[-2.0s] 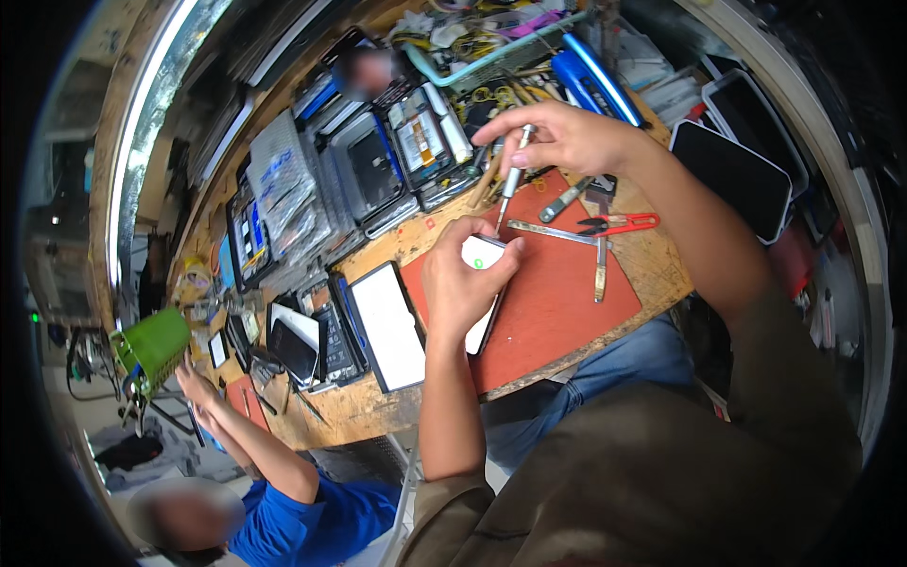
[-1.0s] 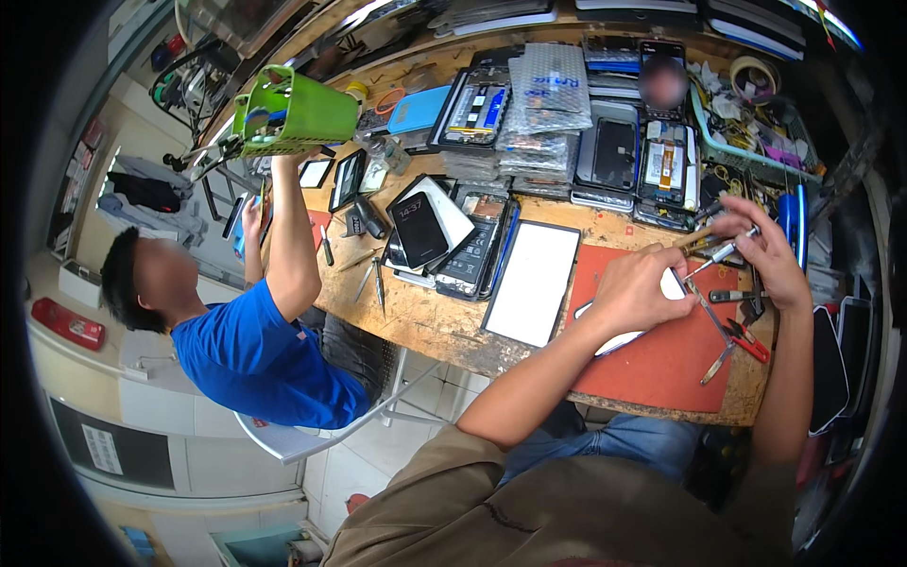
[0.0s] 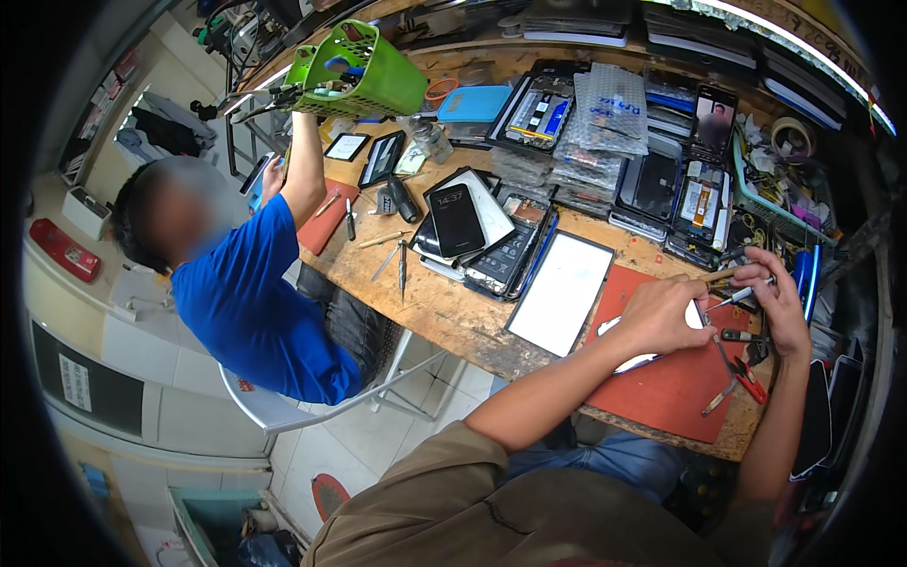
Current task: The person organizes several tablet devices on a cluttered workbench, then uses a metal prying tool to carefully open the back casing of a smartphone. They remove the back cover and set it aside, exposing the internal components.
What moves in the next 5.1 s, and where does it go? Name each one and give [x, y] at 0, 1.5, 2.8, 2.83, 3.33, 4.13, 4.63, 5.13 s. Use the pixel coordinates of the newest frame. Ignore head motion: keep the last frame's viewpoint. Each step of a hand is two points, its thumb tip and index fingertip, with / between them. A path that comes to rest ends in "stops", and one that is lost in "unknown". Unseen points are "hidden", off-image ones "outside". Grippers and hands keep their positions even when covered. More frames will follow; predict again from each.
smartphone with lit white screen: [652, 335] [637, 331] [641, 336] [644, 338] [647, 347] [676, 367] stops
grey phone display assembly: hidden hidden hidden hidden hidden [679, 345] [620, 321] [637, 329]
left hand: [704, 336]/[692, 309] [687, 331]/[676, 306] [869, 293]/[868, 291] [892, 309]/[891, 304] unknown
right hand: [759, 274]/[747, 267] [741, 273]/[732, 247] [656, 347]/[662, 329] [659, 347]/[669, 328] [653, 366]/[667, 356] [684, 394]/[690, 382] unknown

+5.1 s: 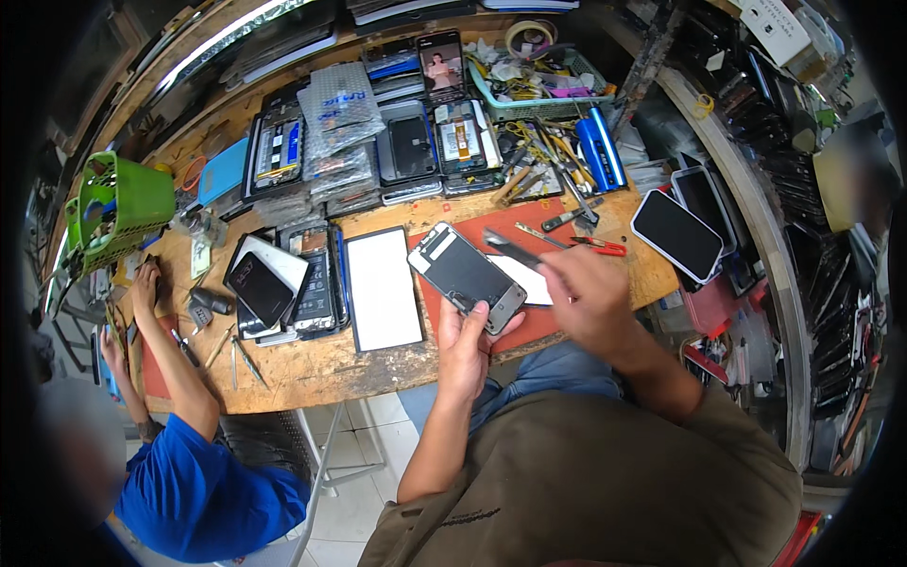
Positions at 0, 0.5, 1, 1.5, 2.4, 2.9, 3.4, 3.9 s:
smartphone with lit white screen: [524, 282] [515, 281] [470, 273] [383, 316] [158, 334] [165, 334] hidden hidden
grey phone display assembly: [465, 276] [403, 285] [378, 324] [350, 340] [133, 350] hidden hidden hidden
flat black phone battery: [516, 252] [408, 308] [375, 341] [347, 363] hidden hidden hidden hidden
left hand: [479, 303]/[473, 272] [428, 312]/[418, 295] [375, 344]/[375, 319] [355, 362]/[343, 341] [169, 353]/[166, 350] [176, 348]/[173, 344] [260, 299]/[240, 303] [251, 288]/[248, 286]
right hand: [552, 271]/[555, 259] [528, 309]/[529, 262] [470, 269]/[468, 267] [388, 322]/[383, 312] [468, 348]/[457, 344] [472, 352]/[458, 347] [468, 352]/[453, 346] [463, 356]/[451, 352]

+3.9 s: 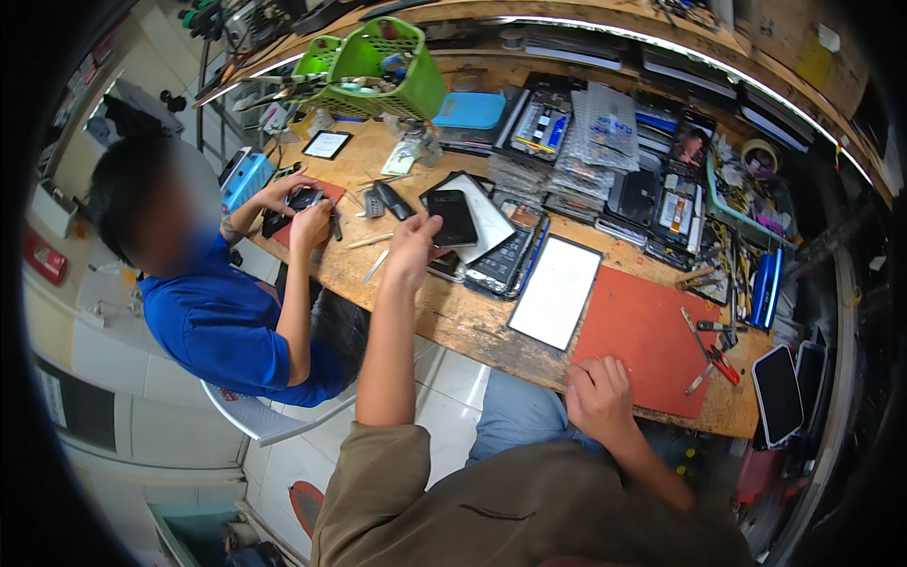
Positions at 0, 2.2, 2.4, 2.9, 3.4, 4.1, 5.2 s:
black smartphone showing a clock: [452, 218] [677, 315] stops
white tablet panel with black frame: [554, 291] [631, 303] [651, 316] [600, 328] [747, 339] [764, 392] hidden
white tablet panel with thin dark rim: [482, 218] [506, 266] [558, 306] [561, 264] [546, 278] [552, 282] [558, 279]
left hand: [439, 215]/[433, 212] [475, 330]/[476, 327] [506, 349]/[513, 344] [542, 352]/[503, 299] [541, 325]/[493, 279] [547, 330]/[499, 285] [507, 321]/[479, 291]
right hand: [576, 382]/[572, 373] [631, 366]/[634, 359] [654, 386]/[654, 374] [598, 395]/[600, 380] [723, 407]/[732, 399] [759, 425]/[799, 388] [789, 453]/[802, 454]

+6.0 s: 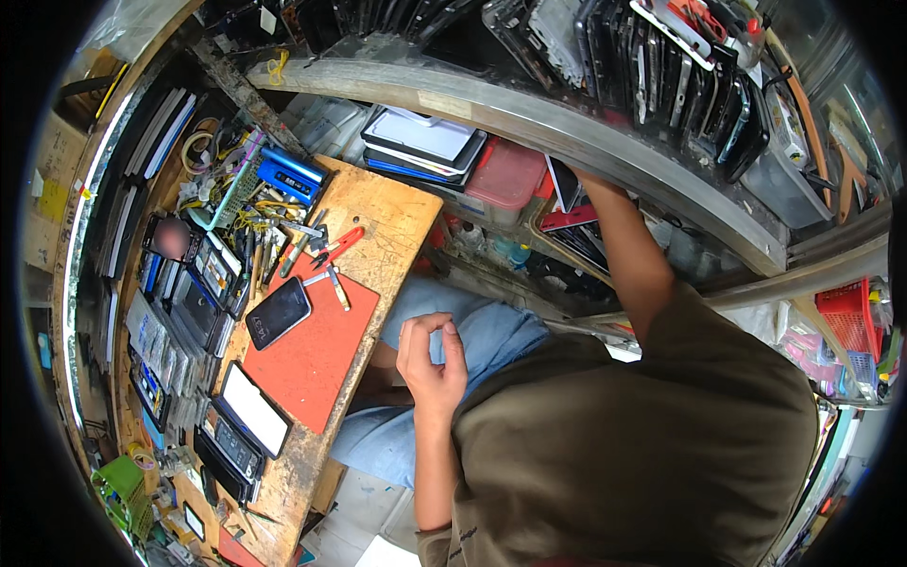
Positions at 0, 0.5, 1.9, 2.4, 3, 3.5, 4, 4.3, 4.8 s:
white tablet panel with black frame: hidden [415, 281] [251, 468] [316, 341] [434, 133] [405, 136] [405, 136] [411, 141] [420, 129]
black tablet with white rounded rim: hidden [414, 245] [241, 334] [247, 373] [273, 342] stops
dark tablet with thin silver rim: [412, 115] [412, 115] [412, 115] [412, 115] [412, 115] [365, 111] [297, 364] [286, 394] [284, 404]
left hand: [446, 325]/[445, 319] [406, 261]/[404, 231] [244, 506]/[215, 437] [304, 392]/[304, 365] [302, 398]/[303, 388] [302, 397]/[307, 388] [299, 374]/[296, 358] [289, 402]/[289, 388] [287, 412]/[285, 400]
right hand: [540, 129]/[545, 111] [491, 253]/[489, 249] [336, 385]/[330, 373] [339, 298]/[326, 281] [458, 128]/[461, 114] [419, 140]/[417, 119] [402, 179]/[404, 168] [436, 154]/[442, 146] [434, 153]/[439, 136]

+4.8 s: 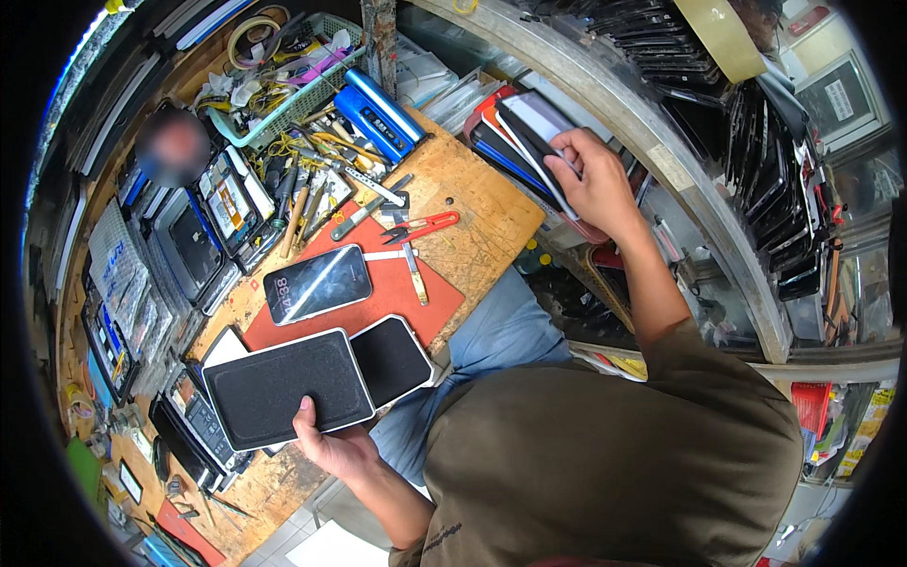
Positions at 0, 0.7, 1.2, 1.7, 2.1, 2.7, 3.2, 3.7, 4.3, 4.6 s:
white tablet panel with black frame: [541, 132] [505, 151] [402, 251] hidden hidden hidden hidden hidden hidden hidden
dark tablet with thin silver rim: [288, 388] [343, 314] [386, 297] [327, 315] [279, 330] [307, 302] hidden hidden hidden hidden
tablet with wide white bezel: [531, 153] [497, 188] [373, 291] [299, 329] [357, 303] [381, 285] [249, 387] [266, 488] [264, 496] [267, 501]
black tablet with blue edge: hidden hidden [527, 161] [527, 161] [527, 161] [527, 161] [517, 144] [533, 157] stops
left hand: [299, 404]/[289, 383] [376, 333]/[347, 305] [440, 290]/[422, 271] [292, 374]/[282, 334] [341, 343]/[313, 306] [364, 316]/[345, 281] [235, 415]/[235, 372] [264, 509]/[255, 477] [258, 513]/[254, 485] [262, 518]/[257, 491]
right hand: [550, 163]/[558, 148] [528, 189]/[534, 165] [458, 320]/[451, 290] [568, 128]/[580, 115] [543, 164]/[545, 140] [455, 293]/[428, 259] [515, 175]/[513, 160] [213, 202]/[207, 170] [204, 192]/[199, 162] [222, 215]/[212, 187]

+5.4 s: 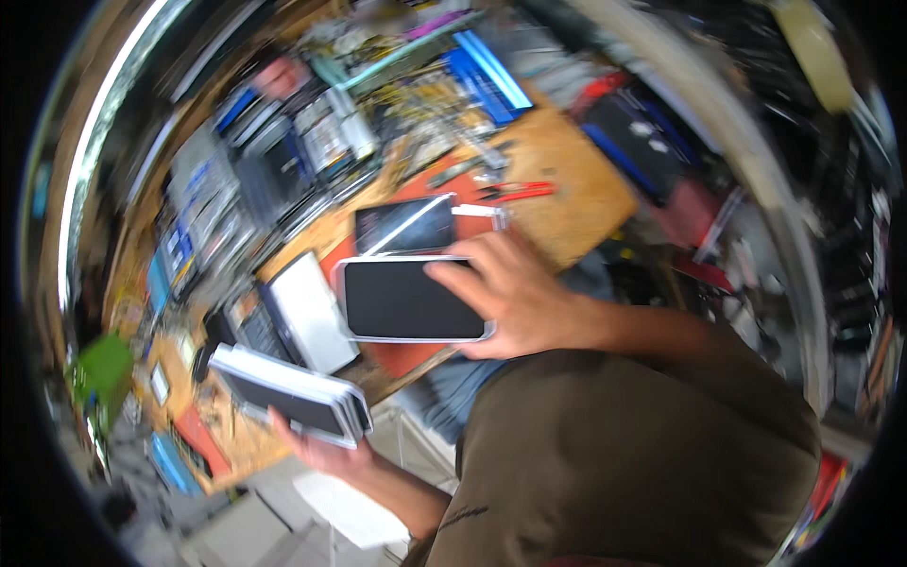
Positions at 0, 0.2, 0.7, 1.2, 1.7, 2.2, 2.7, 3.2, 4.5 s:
black tablet with white rounded rim: [412, 299] [357, 289] [362, 306] [391, 313] [406, 315] [460, 321] [427, 358] [414, 343] [410, 321]
tablet with wide white bezel: [288, 401] [332, 354] [335, 335] [356, 343] [378, 335] [425, 348] [405, 390] [376, 370] [368, 351]
panel with colorful swirl print: hidden hidden hidden hidden hidden [693, 221] [418, 317] [404, 308] [395, 286]
black tablet with blue edge: [635, 145] [635, 145] [629, 144] [635, 112] [431, 299] [482, 305] [428, 343] [413, 328] [403, 305]
left hand: [269, 413]/[275, 374] [311, 372]/[325, 328] [314, 346]/[328, 303] [334, 347]/[351, 306] [352, 335]/[378, 282] [388, 350]/[402, 290] [358, 388]/[380, 328] [350, 374]/[364, 318] [341, 357]/[359, 310]
right hand: [466, 341]/[436, 268] [434, 371]/[400, 287] [625, 176]/[631, 173] [649, 145]/[651, 145] [641, 216]/[651, 205] [702, 251]/[708, 235] [659, 118]/[683, 94] [697, 110]/[712, 82] [659, 142]/[667, 132]

